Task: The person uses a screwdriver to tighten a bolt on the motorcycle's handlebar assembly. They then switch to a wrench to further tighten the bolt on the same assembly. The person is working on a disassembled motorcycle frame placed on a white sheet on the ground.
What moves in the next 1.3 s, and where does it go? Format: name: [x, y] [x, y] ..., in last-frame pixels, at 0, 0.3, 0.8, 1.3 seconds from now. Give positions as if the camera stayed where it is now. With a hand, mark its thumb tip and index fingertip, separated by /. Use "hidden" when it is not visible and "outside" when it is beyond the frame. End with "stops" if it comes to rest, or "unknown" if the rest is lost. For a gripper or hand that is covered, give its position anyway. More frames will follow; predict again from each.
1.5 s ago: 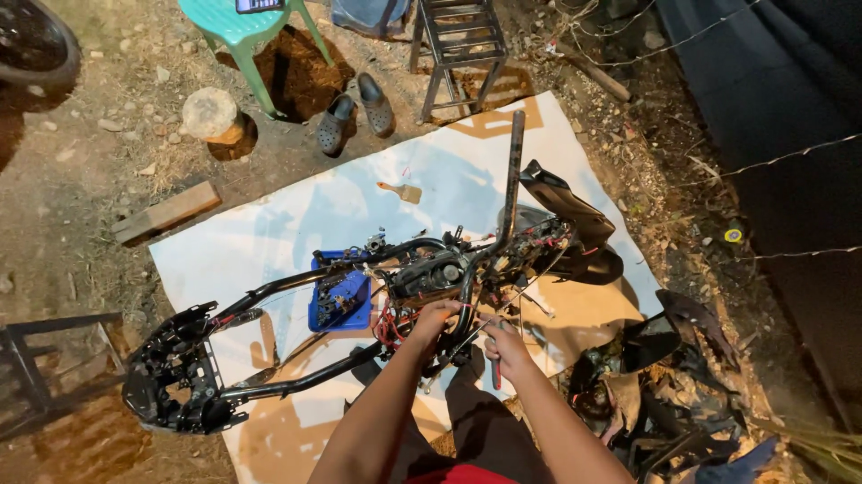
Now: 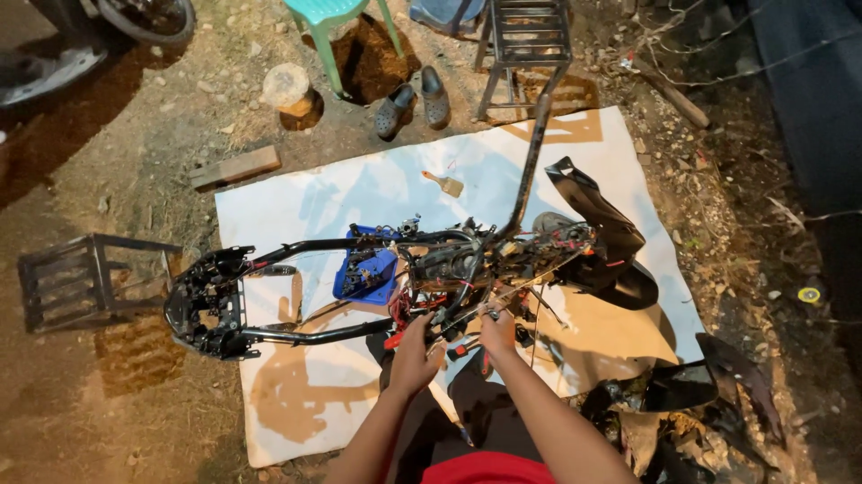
red-handled hand tool: [486, 360] [500, 363] [515, 340] [561, 355]
right hand: [480, 304]/[481, 308] [477, 316]/[480, 317] [535, 289]/[526, 296] [538, 299]/[531, 308]

